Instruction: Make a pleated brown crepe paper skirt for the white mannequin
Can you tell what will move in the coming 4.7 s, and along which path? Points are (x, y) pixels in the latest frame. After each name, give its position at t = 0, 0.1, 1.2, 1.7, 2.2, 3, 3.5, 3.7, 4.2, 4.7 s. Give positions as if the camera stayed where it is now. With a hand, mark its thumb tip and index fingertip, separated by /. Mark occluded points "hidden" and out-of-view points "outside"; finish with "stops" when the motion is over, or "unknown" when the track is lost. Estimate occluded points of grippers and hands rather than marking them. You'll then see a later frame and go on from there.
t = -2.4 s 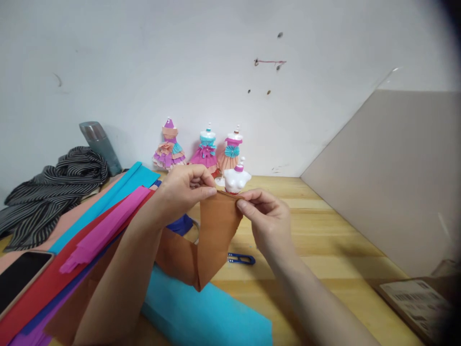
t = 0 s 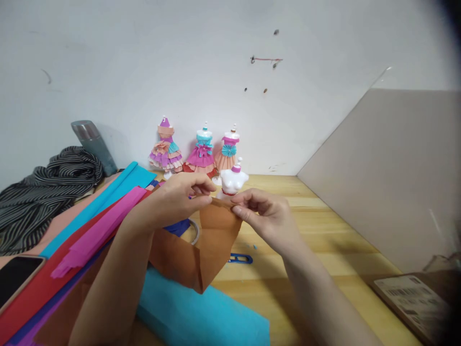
brown crepe paper sheet: (210, 246) (210, 247) (195, 253) (193, 253) (195, 255) (197, 259) (200, 252) (202, 249) stops
bare white mannequin: (232, 185) (232, 185) (228, 191) (223, 180) stops
blue thread snips: (240, 259) (240, 259) (240, 259) (240, 259) (240, 259) (248, 230) (240, 213) (238, 210) (237, 217) (230, 218)
left hand: (211, 197)/(216, 195) (217, 203)/(223, 196) (192, 215)/(183, 219) (192, 214)/(180, 218) (210, 211)/(200, 214) (214, 233)/(199, 235) unknown
right hand: (232, 207)/(231, 205) (230, 210)/(231, 207) (217, 215)/(217, 212) (212, 203)/(212, 207) (231, 237)/(234, 237) (238, 244)/(231, 225) (224, 216)/(230, 220) (231, 215)/(226, 216) (234, 226)/(226, 223) (231, 222)/(231, 236)

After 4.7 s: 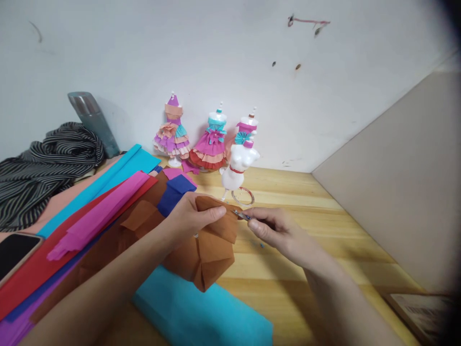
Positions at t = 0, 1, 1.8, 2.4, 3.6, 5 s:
brown crepe paper sheet: (207, 246) (209, 246) (211, 249) (211, 251) (212, 252) (213, 254)
blue thread snips: (246, 217) (243, 217) (240, 220) (238, 220) (235, 220) (232, 220)
left hand: (233, 212)/(233, 214) (236, 216)/(236, 218) (236, 221)/(236, 222) (235, 222)/(235, 226) (238, 227)/(234, 238) (240, 233)/(236, 236)
right hand: (246, 222)/(242, 235) (243, 219)/(254, 236) (241, 223)/(244, 238) (240, 222)/(253, 240) (236, 225)/(231, 235) (232, 226)/(222, 234)

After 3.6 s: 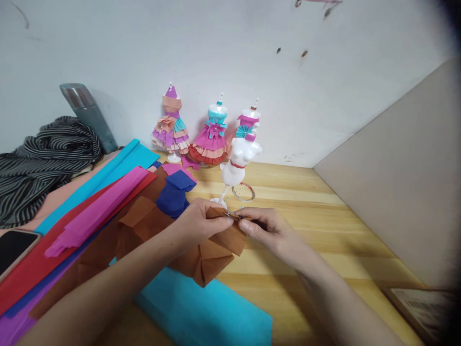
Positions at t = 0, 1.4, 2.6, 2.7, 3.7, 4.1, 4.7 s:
left hand: (239, 224)/(234, 235) (240, 230)/(236, 233) (238, 225)/(240, 229) (239, 225)/(239, 230) (233, 219)/(241, 220) (234, 220)/(234, 225) (233, 219)/(233, 227)
right hand: (236, 222)/(231, 232) (233, 223)/(221, 230) (234, 223)/(217, 216) (233, 223)/(218, 219) (235, 222)/(233, 235) (239, 214)/(251, 235) (238, 216)/(234, 230)

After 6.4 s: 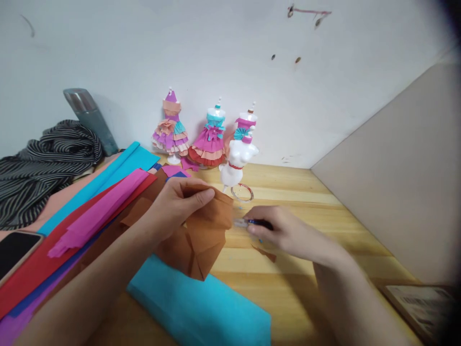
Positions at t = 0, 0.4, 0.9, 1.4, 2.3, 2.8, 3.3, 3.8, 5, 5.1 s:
brown crepe paper sheet: (198, 233) (191, 227) (202, 247) (208, 257) (204, 260) (202, 256) (202, 258) (202, 254) (204, 251) (207, 251)
blue thread snips: (252, 222) (230, 230) (243, 220) (240, 220) (233, 226) (228, 214) (232, 221) (230, 213) (238, 206) (241, 208)
right hand: (245, 225)/(247, 232) (233, 233)/(236, 236) (230, 218)/(244, 223) (243, 217)/(239, 198) (263, 222)/(254, 229) (273, 194)/(271, 205) (245, 206)/(252, 218) (284, 187)/(310, 210) (301, 184)/(315, 209) (271, 212)/(265, 216)

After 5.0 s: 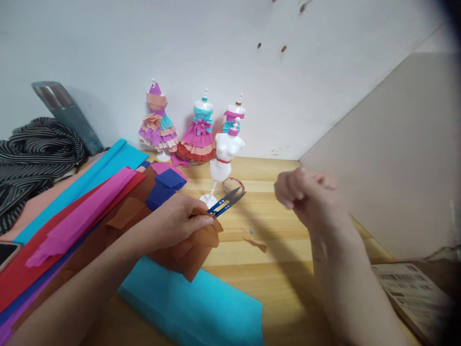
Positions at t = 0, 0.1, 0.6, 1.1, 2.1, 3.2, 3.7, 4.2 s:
brown crepe paper sheet: (193, 249) (196, 249) (188, 242) (191, 245) (200, 234) stops
blue thread snips: (226, 202) (229, 203) (234, 224) (232, 238) stops
left hand: (212, 219)/(202, 234) (216, 221)/(204, 237) (211, 211)/(208, 208) (214, 203)/(207, 211) (209, 187)/(207, 190) (212, 194)/(207, 194) (209, 190)/(207, 190) (212, 195)/(207, 198)
right hand: (285, 176)/(300, 200) (257, 206)/(252, 210) (228, 216)/(233, 223) (229, 221)/(219, 199) (240, 198)/(236, 193) (238, 198)/(236, 198) (240, 203)/(238, 200) (238, 202)/(235, 204)

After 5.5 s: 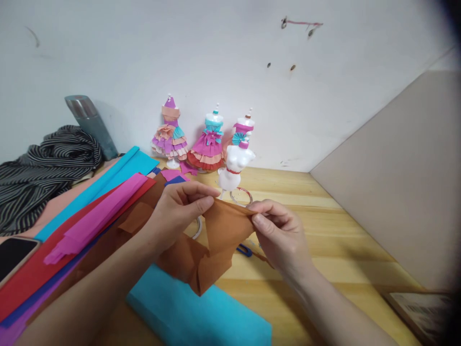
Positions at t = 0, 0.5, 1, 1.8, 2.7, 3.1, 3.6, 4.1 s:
left hand: (218, 198)/(220, 194) (217, 203)/(223, 199) (222, 211)/(220, 209) (218, 205)/(216, 210) (211, 208)/(213, 207) (219, 209)/(216, 214) (222, 213)/(219, 203) (215, 212)/(225, 206)
right hand: (253, 216)/(249, 214) (252, 216)/(251, 215) (254, 217)/(250, 219) (245, 213)/(247, 212) (242, 212)/(237, 202) (241, 212)/(238, 205) (239, 213)/(237, 206) (237, 215)/(238, 208)

